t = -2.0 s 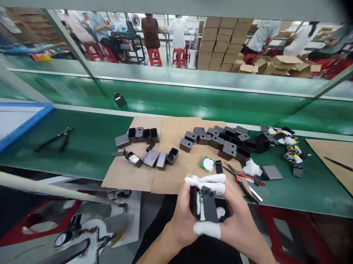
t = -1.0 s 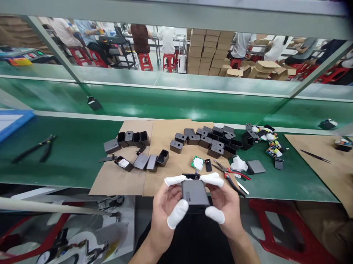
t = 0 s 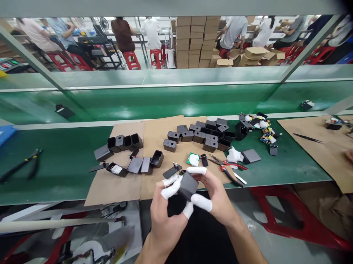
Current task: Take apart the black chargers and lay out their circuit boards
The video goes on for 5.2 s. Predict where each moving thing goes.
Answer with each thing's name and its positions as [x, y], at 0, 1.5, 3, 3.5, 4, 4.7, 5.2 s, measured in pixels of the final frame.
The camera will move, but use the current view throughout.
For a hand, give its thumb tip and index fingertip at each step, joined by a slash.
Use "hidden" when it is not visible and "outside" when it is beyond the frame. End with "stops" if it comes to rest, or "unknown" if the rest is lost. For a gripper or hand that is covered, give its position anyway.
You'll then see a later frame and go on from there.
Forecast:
black charger casing: [188, 186] [162, 181] hidden hidden [211, 144] [206, 156] [202, 168]
circuit board with black end cap: [176, 175] [178, 157] [169, 156] stops
green circuit board with white pad and black cap: [269, 139] [269, 139] [269, 139] [267, 136] [226, 143] [196, 145] [220, 175]
left hand: [188, 198]/[180, 184] [165, 183]/[157, 179] unknown
right hand: [187, 195]/[188, 170] [175, 157]/[170, 153] [235, 130]/[237, 134] [265, 132]/[274, 135] [236, 126]/[224, 125] [215, 150]/[210, 146] [242, 189]/[224, 161]

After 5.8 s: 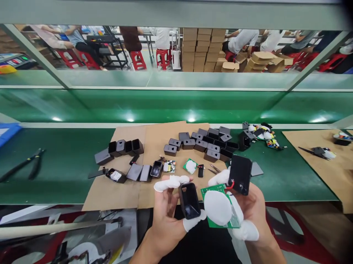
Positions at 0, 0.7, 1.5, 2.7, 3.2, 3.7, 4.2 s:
green circuit board with white pad and black cap: [218, 207] [201, 209] [197, 208] [195, 206] [194, 205] [193, 206] [186, 194]
left hand: [200, 215]/[176, 186] [205, 223]/[184, 189] [206, 230]/[186, 189] [203, 222]/[186, 188] [203, 220]/[187, 186] [207, 230]/[188, 188] [184, 219]/[183, 188]
right hand: [238, 239]/[218, 183] [207, 239]/[204, 188] [203, 239]/[202, 186] [200, 233]/[200, 187] [199, 231]/[200, 186] [194, 225]/[195, 187] [205, 232]/[202, 187]

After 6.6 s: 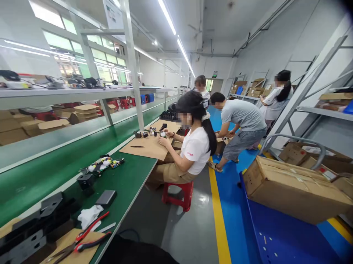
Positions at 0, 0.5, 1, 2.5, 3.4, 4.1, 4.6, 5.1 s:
black charger casing: hidden hidden hidden outside [90, 238] outside outside outside

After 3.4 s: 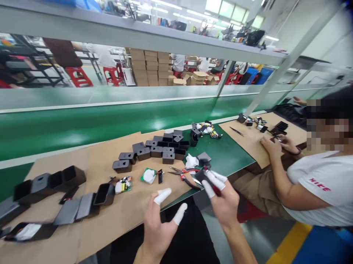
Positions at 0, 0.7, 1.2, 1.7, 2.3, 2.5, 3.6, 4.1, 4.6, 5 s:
black charger casing: [205, 180] [167, 191] [166, 191] [168, 190] [170, 189] [168, 188] [179, 181] [186, 183] [170, 185] [169, 185]
left hand: [178, 203]/[170, 191] [131, 204]/[132, 205] [131, 206]/[132, 208] [132, 207]/[132, 209] stops
right hand: [206, 183]/[206, 174] [171, 197]/[168, 191] [171, 196]/[165, 189] [172, 195]/[171, 186] [171, 192]/[169, 184] [171, 192]/[170, 184] [187, 181]/[183, 173] [195, 188]/[181, 183] [170, 188]/[170, 181] [169, 191]/[165, 185]

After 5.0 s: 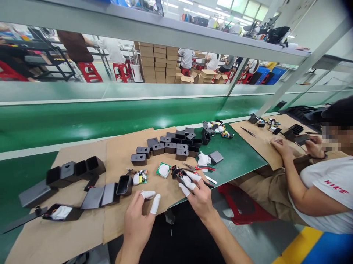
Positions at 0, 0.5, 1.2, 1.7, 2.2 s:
black charger casing: [185, 180] [183, 182] [186, 182] [202, 181] [192, 178]
left hand: [157, 196]/[155, 196] [171, 180]/[177, 178] [173, 181]/[173, 173] [170, 179]/[170, 173] [170, 178]/[170, 174]
right hand: [185, 185]/[181, 179] [185, 187]/[181, 182] [185, 185]/[187, 179] [206, 181]/[203, 174] [197, 177]/[199, 174]

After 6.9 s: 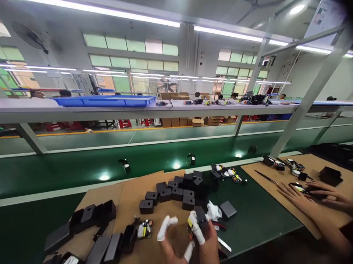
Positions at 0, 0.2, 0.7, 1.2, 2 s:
green circuit board with white pad and black cap: [194, 224] [199, 227] [218, 251] outside outside
black charger casing: [189, 204] [189, 204] [189, 204] [189, 204] [167, 224]
left hand: [183, 233]/[169, 218] [182, 225]/[169, 209] outside/[218, 255] [204, 244]/[198, 238] [155, 223]/[164, 216]
right hand: [193, 223]/[195, 215] [205, 224]/[204, 211] [210, 239]/[209, 239] outside/[233, 256] outside/[241, 259]

